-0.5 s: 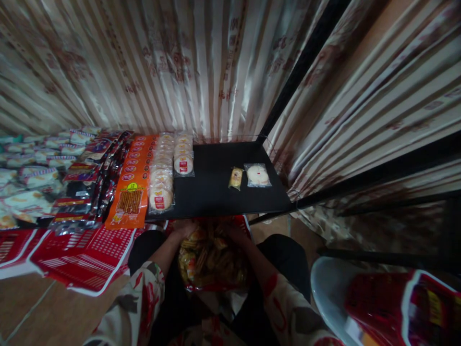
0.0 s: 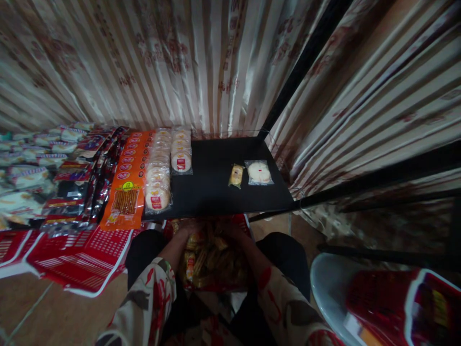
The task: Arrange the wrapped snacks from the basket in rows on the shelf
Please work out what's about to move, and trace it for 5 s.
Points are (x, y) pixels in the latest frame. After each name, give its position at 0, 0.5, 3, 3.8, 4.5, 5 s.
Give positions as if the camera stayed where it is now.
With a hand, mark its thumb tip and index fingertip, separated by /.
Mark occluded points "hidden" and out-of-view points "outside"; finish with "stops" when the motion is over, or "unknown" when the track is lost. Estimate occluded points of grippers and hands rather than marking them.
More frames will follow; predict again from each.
small yellow wrapped snack: hidden hidden hidden (214, 241) (212, 235) (216, 217)

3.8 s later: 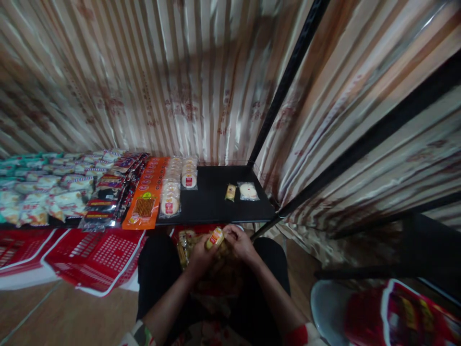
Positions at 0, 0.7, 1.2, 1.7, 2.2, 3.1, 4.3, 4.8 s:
small yellow wrapped snack: (214, 238) (213, 231) (216, 219) (214, 198) (213, 182) (214, 165) (204, 162) (202, 162)
left hand: (215, 244)/(214, 237) (214, 240)/(211, 228) (214, 222)/(216, 219) (212, 202)/(212, 199) (212, 187)/(211, 185) (214, 169)/(214, 168) (210, 167)/(210, 163) unknown
right hand: (225, 234)/(224, 233) (220, 230)/(220, 225) (220, 218)/(218, 214) (216, 202)/(215, 193) (216, 186)/(215, 179) (218, 171)/(216, 166) (209, 168)/(205, 163) unknown

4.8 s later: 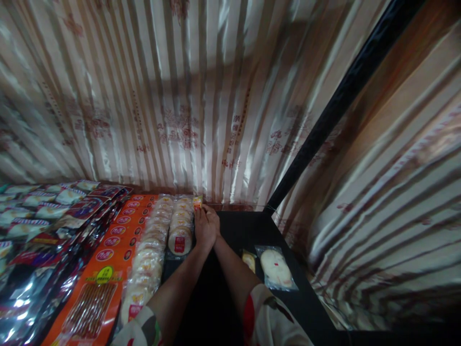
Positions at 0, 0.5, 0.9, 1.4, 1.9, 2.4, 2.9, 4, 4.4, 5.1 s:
white round rice cracker pack: (276, 268) (276, 268) (275, 264) (278, 287) outside outside outside (187, 282) (181, 259) (179, 248)

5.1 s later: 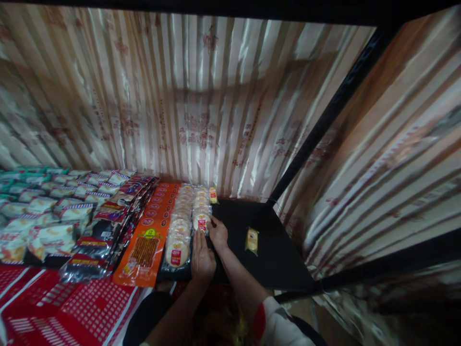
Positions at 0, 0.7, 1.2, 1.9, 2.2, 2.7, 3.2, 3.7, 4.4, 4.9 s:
small yellow wrapped snack: (251, 240) (252, 236) (242, 262) (238, 281) (244, 282) (247, 284) (236, 251) (234, 224) (229, 202) (225, 195)
left hand: (207, 252)/(203, 232) (213, 258)/(215, 241) (231, 279)/(232, 263) (234, 293)/(234, 277) (234, 289)/(232, 273) (237, 280)/(235, 264) (231, 252)/(232, 250) (229, 231)/(229, 227) (227, 211)/(222, 206) (223, 205)/(217, 200)
right hand: (209, 222)/(210, 217) (243, 244)/(246, 232) (245, 277)/(241, 254) (251, 290)/(245, 276) (256, 284)/(252, 279) (254, 271)/(252, 277) (240, 256)/(240, 253) (234, 232)/(233, 228) (230, 208)/(229, 206) (227, 201)/(226, 199)

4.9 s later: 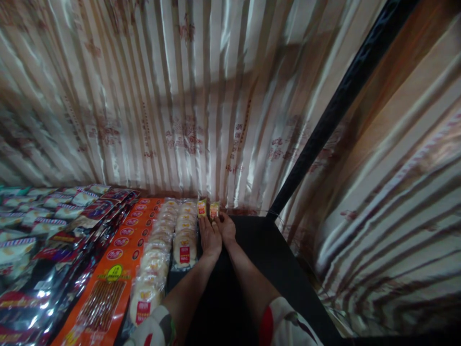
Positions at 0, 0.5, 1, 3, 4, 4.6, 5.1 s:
left hand: (213, 224)/(206, 217) (212, 223)/(207, 217) (212, 223)/(212, 217) outside outside outside outside
right hand: (217, 218)/(217, 214) (214, 216)/(213, 211) (214, 216)/(215, 212) outside outside outside outside

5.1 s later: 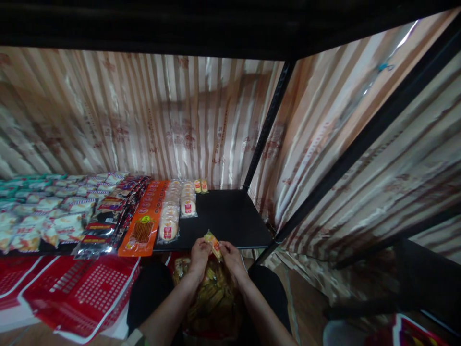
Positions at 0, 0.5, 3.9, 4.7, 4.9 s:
small yellow wrapped snack: (214, 245) (215, 228) (212, 184) stops
left hand: (213, 242)/(210, 241) (212, 228)/(213, 225) unknown
right hand: (220, 244)/(216, 244) (219, 232)/(216, 232) (216, 192)/(217, 190) (216, 215)/(212, 214) (215, 222)/(211, 221)

